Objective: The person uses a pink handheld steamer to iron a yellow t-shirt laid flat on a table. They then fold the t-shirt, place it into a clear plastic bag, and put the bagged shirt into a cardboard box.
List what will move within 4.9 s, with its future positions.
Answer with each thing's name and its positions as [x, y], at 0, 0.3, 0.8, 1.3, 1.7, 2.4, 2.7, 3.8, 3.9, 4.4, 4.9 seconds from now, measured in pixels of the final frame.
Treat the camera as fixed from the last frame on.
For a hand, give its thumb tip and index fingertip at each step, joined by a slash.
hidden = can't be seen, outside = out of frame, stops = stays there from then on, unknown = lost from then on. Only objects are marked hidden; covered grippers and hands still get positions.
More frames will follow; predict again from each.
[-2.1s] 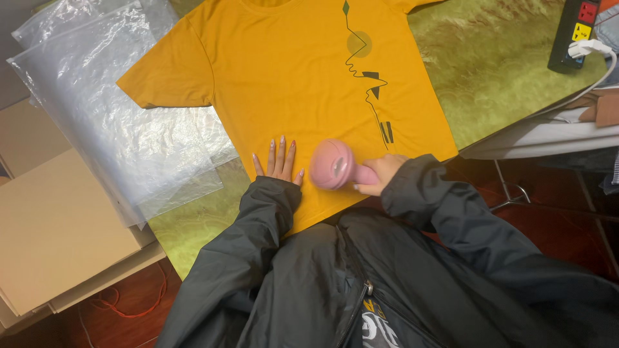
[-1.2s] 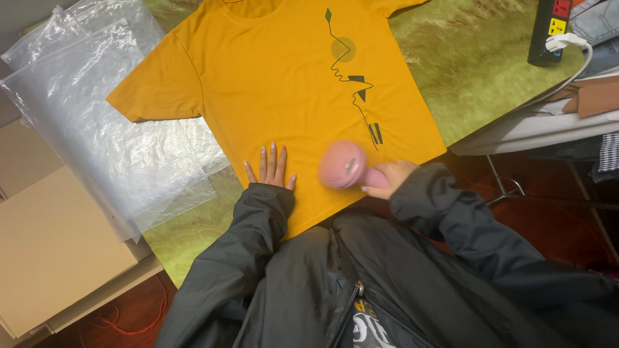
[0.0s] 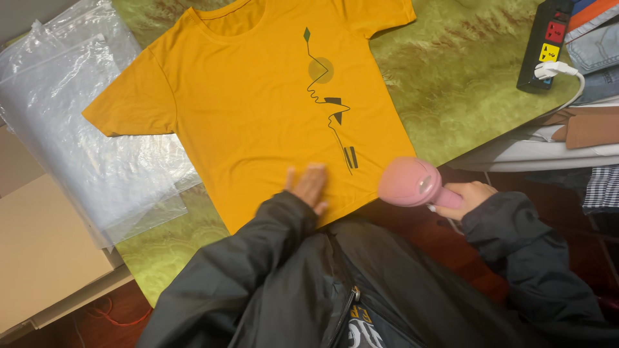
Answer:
pink handheld steamer: [424, 189] [384, 188] [368, 184] [383, 181] [414, 167] [372, 120] [384, 126] [358, 100] [360, 96] [460, 33] [418, 21]
left hand: [332, 204]/[331, 169] [341, 205]/[334, 160] [339, 206]/[332, 158] [340, 205]/[332, 159] [339, 204]/[332, 158] [300, 182]/[280, 155] [297, 183]/[276, 159] [306, 185]/[272, 160] [310, 172]/[287, 153] [383, 62]/[377, 24] [368, 32]/[359, 28]
right hand: [433, 213]/[439, 198] [402, 208]/[402, 190] [392, 196]/[390, 182] [408, 194]/[404, 179] [428, 188]/[429, 170] [369, 139]/[382, 132] [381, 146]/[391, 136] [353, 111]/[368, 122] [355, 109]/[369, 116] [442, 48]/[441, 57] [414, 35]/[417, 38]

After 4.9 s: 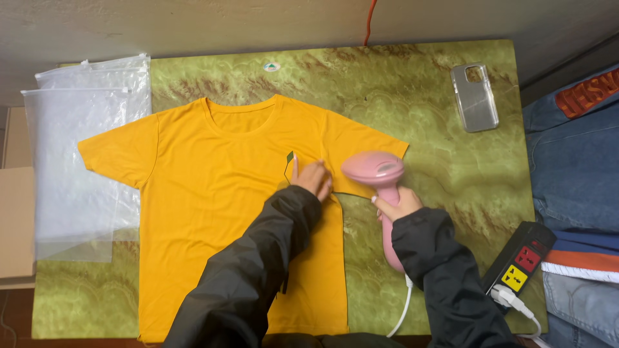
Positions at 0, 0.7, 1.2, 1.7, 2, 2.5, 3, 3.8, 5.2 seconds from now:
pink handheld steamer: [384, 190] [356, 160] [353, 150] [347, 147] [347, 149] [374, 159] [375, 158] [372, 175] [382, 183]
left hand: [338, 178]/[333, 169] [316, 141]/[318, 116] [313, 139]/[311, 115] stops
right hand: [373, 202]/[380, 203] [348, 172]/[363, 168] [346, 158]/[357, 160] [338, 157]/[353, 157] [338, 159]/[351, 158] [367, 172]/[380, 166] [366, 171]/[377, 165] [367, 193]/[379, 184] [375, 207]/[386, 202]

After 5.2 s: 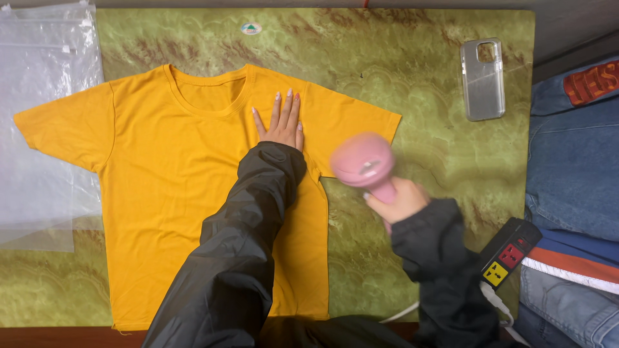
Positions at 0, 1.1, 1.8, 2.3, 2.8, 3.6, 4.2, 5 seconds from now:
pink handheld steamer: [373, 177] [349, 156] [382, 154] [396, 154] [375, 166] [349, 149] [412, 226] [418, 278]
yellow t-shirt: [213, 189] [213, 189] [213, 189] [213, 189] [213, 189] [213, 189] [220, 202] [282, 190]
left hand: [299, 121]/[300, 93] [299, 123]/[298, 93] [302, 124]/[301, 95] [303, 132]/[304, 103] [317, 159]/[310, 126] [316, 175]/[311, 143] [320, 220]/[313, 185] [379, 183]/[376, 151]
right hand: [364, 205]/[376, 197] [341, 176]/[354, 167] [368, 172]/[382, 168] [381, 165]/[392, 164] [366, 183]/[379, 173] [336, 159]/[351, 159] [397, 240]/[410, 234] [402, 273]/[403, 280]

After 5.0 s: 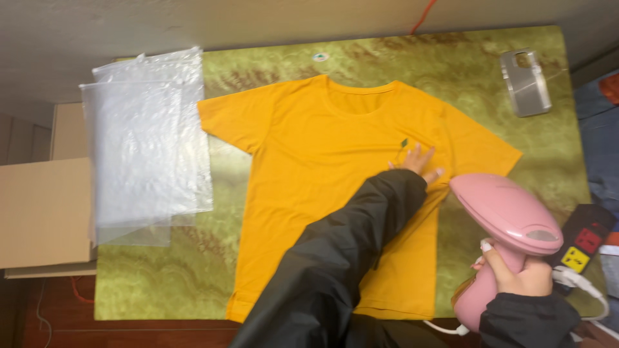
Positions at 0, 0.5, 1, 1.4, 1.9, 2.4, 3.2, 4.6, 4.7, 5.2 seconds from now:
pink handheld steamer: [503, 246] [332, 203] [287, 158] [268, 129] [253, 127] [247, 122] [242, 128] [232, 121] [239, 127] [249, 133]
yellow t-shirt: [346, 189] [331, 200] [306, 195] [306, 180] stops
left hand: [446, 168]/[436, 145] [210, 120]/[185, 112] [206, 104]/[203, 106] [206, 130]/[191, 100] [201, 126]/[205, 107] [202, 122]/[202, 102] [196, 120]/[196, 100] [199, 113]/[184, 105] [199, 113]/[187, 115] [190, 109]/[186, 117]
right hand: [485, 243]/[486, 252] [315, 223]/[334, 214] [277, 170]/[291, 171] [261, 140]/[272, 142] [248, 141]/[263, 140] [238, 133]/[255, 128] [236, 139]/[248, 143] [220, 134]/[241, 130] [231, 142]/[250, 138] [242, 147]/[261, 140]

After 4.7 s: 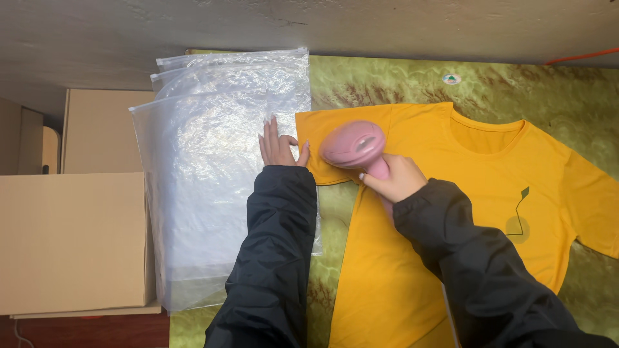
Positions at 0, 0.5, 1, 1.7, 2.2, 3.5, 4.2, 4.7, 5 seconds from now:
pink handheld steamer: [368, 160] [373, 166] [363, 155] [368, 166] [392, 158] [373, 134] [388, 152] [368, 146] [366, 142]
left hand: [311, 136]/[296, 138] [304, 131]/[297, 140] [303, 133]/[298, 143] [303, 138]/[307, 114] [307, 140]/[305, 117] stops
right hand: [362, 179]/[374, 172] [369, 185]/[382, 174] [352, 170]/[366, 170] [357, 182]/[369, 174] [380, 172]/[390, 175] [362, 145]/[373, 151] [376, 164]/[388, 168] [357, 158]/[372, 159] [353, 155]/[368, 154]

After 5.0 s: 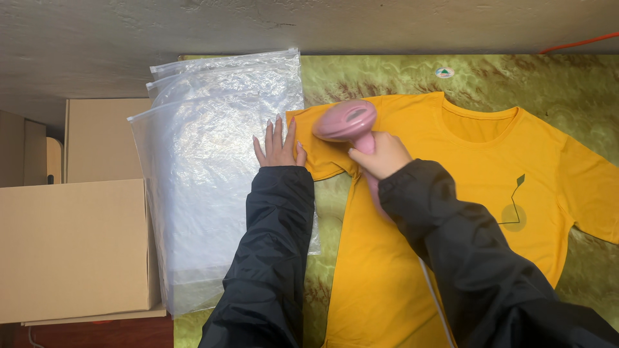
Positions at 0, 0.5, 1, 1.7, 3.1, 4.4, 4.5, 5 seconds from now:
pink handheld steamer: [360, 139] [357, 153] [358, 153] [355, 150] [370, 169] outside outside outside
left hand: [300, 138]/[295, 113] [299, 138]/[294, 114] [296, 137]/[293, 112] [298, 136]/[295, 111] [303, 138]/[297, 111] [442, 226]/[447, 207] [492, 264]/[491, 250] [560, 246]/[560, 216]
right hand: [346, 152]/[362, 150] [348, 167]/[363, 165] [349, 168]/[364, 163] [343, 162]/[359, 166] [361, 182]/[375, 182] outside [618, 318]/outside outside

